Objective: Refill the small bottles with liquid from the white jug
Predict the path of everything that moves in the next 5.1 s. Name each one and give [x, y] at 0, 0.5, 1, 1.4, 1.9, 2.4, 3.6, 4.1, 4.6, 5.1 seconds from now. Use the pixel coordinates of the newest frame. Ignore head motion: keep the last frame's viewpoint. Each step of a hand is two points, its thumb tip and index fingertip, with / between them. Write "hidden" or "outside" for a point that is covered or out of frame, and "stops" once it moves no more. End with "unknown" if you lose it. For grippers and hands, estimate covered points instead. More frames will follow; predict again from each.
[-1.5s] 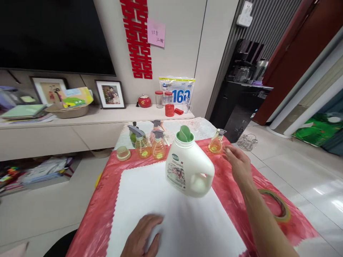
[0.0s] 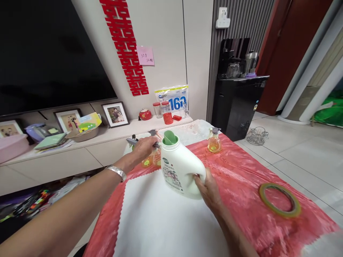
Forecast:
ribbed yellow bottle: [157, 157] [142, 170] [151, 225] [157, 227] [160, 229] [162, 228] stops
gray spray head with tube: [156, 145] [140, 149] [133, 202] [146, 206] [150, 210] [146, 210] [137, 211] [126, 169] [149, 181] [148, 180]
left hand: [153, 148]/[156, 148] [138, 155]/[136, 156] [139, 213]/[132, 217] [146, 216]/[144, 201] [150, 226]/[150, 200] [158, 228]/[149, 201] [150, 222]/[144, 205] [137, 175]/[136, 178] [152, 188]/[149, 183] [160, 254]/[153, 205]
right hand: [196, 174]/[198, 176] [194, 173]/[198, 174] [193, 195]/[195, 183] outside/[152, 207] outside/[152, 213] outside/[153, 209] [153, 254]/[152, 211] [155, 256]/[153, 211] [155, 256]/[153, 210] [152, 251]/[151, 211]

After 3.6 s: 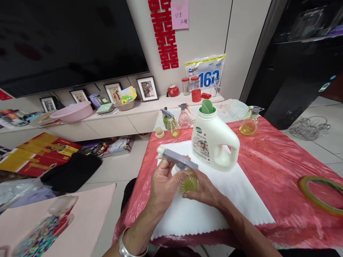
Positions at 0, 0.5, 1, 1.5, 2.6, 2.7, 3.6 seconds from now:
ribbed yellow bottle: [188, 181] [186, 180] [186, 180] [185, 180] [182, 168] [183, 168] [185, 166]
gray spray head with tube: [178, 159] [163, 131] [177, 147] stops
left hand: [190, 168]/[182, 158] [173, 137]/[170, 140] [179, 153]/[177, 149] [190, 194]/[183, 164] [189, 177]/[180, 157] [190, 178]/[180, 157] [192, 178]/[180, 156]
right hand: [183, 194]/[182, 167] [184, 196]/[182, 168] [184, 196]/[182, 168] [183, 192]/[181, 168] [227, 140]/[231, 144] [230, 136]/[232, 143] unknown

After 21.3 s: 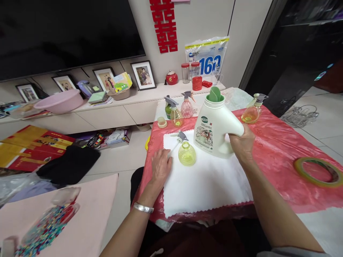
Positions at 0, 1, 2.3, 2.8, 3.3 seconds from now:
ribbed yellow bottle: [187, 154] [187, 154] [193, 157] [191, 156] [189, 155]
gray spray head with tube: [182, 136] [181, 151] [246, 166] [201, 140] [195, 137]
left hand: [169, 157]/[171, 152] [155, 172]/[159, 173] [197, 158]/[198, 149] [197, 153]/[196, 146] [193, 150]/[192, 143]
right hand: [229, 131]/[232, 128] [193, 177]/[192, 168] [236, 170]/[237, 164] [199, 146]/[197, 143] [191, 141]/[189, 139]

